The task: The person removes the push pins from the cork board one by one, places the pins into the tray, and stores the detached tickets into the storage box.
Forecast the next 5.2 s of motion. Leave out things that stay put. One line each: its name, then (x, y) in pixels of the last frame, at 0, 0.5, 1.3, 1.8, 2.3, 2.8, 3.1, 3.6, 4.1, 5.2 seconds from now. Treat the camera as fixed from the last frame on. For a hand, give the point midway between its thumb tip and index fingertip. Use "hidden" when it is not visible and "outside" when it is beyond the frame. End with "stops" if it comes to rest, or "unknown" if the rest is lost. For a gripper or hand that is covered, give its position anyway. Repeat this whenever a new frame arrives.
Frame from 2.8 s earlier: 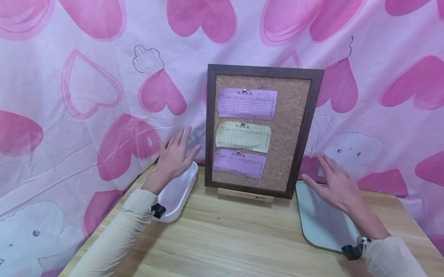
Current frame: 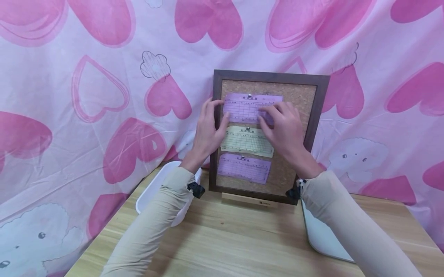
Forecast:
purple paper ticket: (251, 109) (251, 109) (246, 108) (246, 109) (245, 109) (245, 109) (245, 109) (248, 109) (239, 108) (213, 132)
small metal push pin: (250, 95) (250, 95) (250, 95) (249, 97) (249, 97) (249, 99) (249, 99) (265, 105) (286, 117) (327, 162)
left hand: (226, 107) (226, 110) (226, 104) (226, 103) (226, 104) (226, 104) (226, 105) (221, 106) (211, 110) (187, 130)
right hand: (261, 112) (256, 106) (253, 96) (252, 97) (252, 96) (251, 99) (253, 101) (268, 106) (290, 119) (331, 166)

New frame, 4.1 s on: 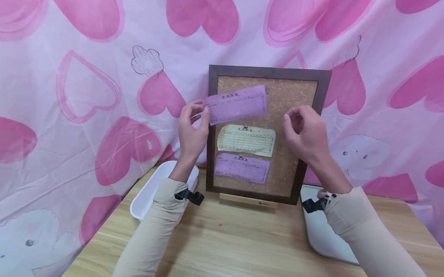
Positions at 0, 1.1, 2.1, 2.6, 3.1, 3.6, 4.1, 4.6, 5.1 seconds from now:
purple paper ticket: (236, 105) (210, 131) (206, 147) (201, 155) (190, 161) (180, 169) (180, 177) (178, 190) (181, 198)
small metal push pin: (285, 115) (328, 161) (329, 185) (328, 189) (327, 193) (325, 200) (324, 206) stops
left hand: (207, 108) (181, 129) (176, 138) (172, 138) (171, 139) (171, 146) (177, 162) (176, 169) (178, 170)
right hand: (290, 116) (332, 165) (334, 189) (333, 194) (331, 200) (329, 206) (329, 211) stops

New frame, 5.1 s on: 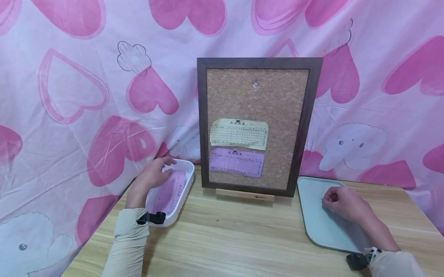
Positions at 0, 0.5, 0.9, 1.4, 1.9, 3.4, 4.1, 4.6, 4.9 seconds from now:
left hand: (173, 168) (179, 164) (185, 159) (196, 148) (202, 134) (215, 131) stops
right hand: (328, 204) (327, 205) (328, 198) (321, 181) (308, 171) (253, 132) (243, 123) (239, 121) (239, 122)

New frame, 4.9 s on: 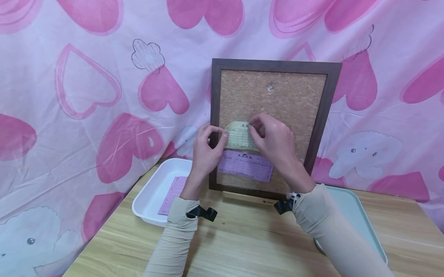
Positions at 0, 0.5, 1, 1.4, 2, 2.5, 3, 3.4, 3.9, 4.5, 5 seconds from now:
pale yellow paper ticket: (243, 136) (244, 136) (243, 136) (245, 136) (251, 138) (239, 132) (233, 133) (231, 136) (215, 141) (206, 155) (190, 165)
small metal push pin: (249, 124) (248, 124) (248, 125) (252, 133) (276, 146) (310, 155) (323, 166) (327, 177) (338, 176) (335, 185) (330, 190)
left hand: (226, 133) (226, 134) (226, 134) (226, 134) (225, 133) (213, 129) (206, 128) (205, 133) (189, 135) (184, 141) (181, 142)
right hand: (251, 124) (251, 126) (251, 128) (256, 135) (281, 147) (316, 159) (327, 171) (332, 182) (342, 181) (340, 188) (334, 195)

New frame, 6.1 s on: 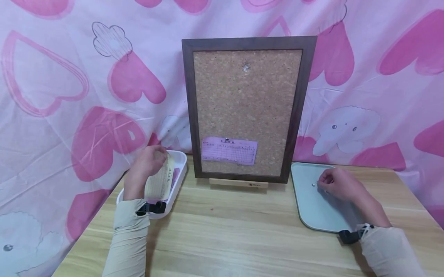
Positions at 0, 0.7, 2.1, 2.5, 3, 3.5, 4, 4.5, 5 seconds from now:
pale yellow paper ticket: (159, 179) (161, 191) stops
purple paper ticket: (230, 152) (230, 152) (229, 152) (223, 152) (220, 151) stops
left hand: (165, 156) (177, 149) (206, 147) stops
right hand: (322, 187) (322, 188) (249, 155) (231, 143) (228, 142) (229, 143) (228, 143) (227, 143) (226, 149)

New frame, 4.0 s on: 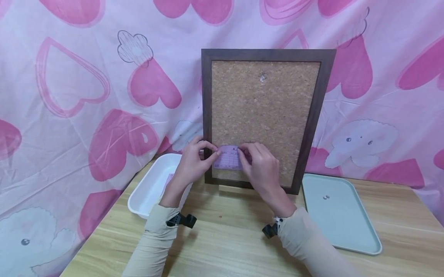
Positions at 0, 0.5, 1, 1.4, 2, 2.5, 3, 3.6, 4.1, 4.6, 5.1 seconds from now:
purple paper ticket: (232, 158) (231, 158) (231, 158) (237, 158) (236, 156) (231, 152) (227, 149) (223, 146) (210, 145) (199, 152) (181, 160)
small metal push pin: (238, 148) (238, 148) (237, 152) (249, 154) (277, 154) (301, 153) (320, 158) (336, 168) (337, 173) (339, 175) (338, 180)
left hand: (219, 153) (219, 153) (218, 153) (218, 152) (212, 150) (207, 147) (203, 144) (199, 143) (183, 143) (175, 139) (167, 139)
right hand: (241, 150) (240, 150) (239, 155) (251, 156) (281, 156) (307, 156) (324, 162) (341, 173) (342, 178) (345, 180) (344, 185)

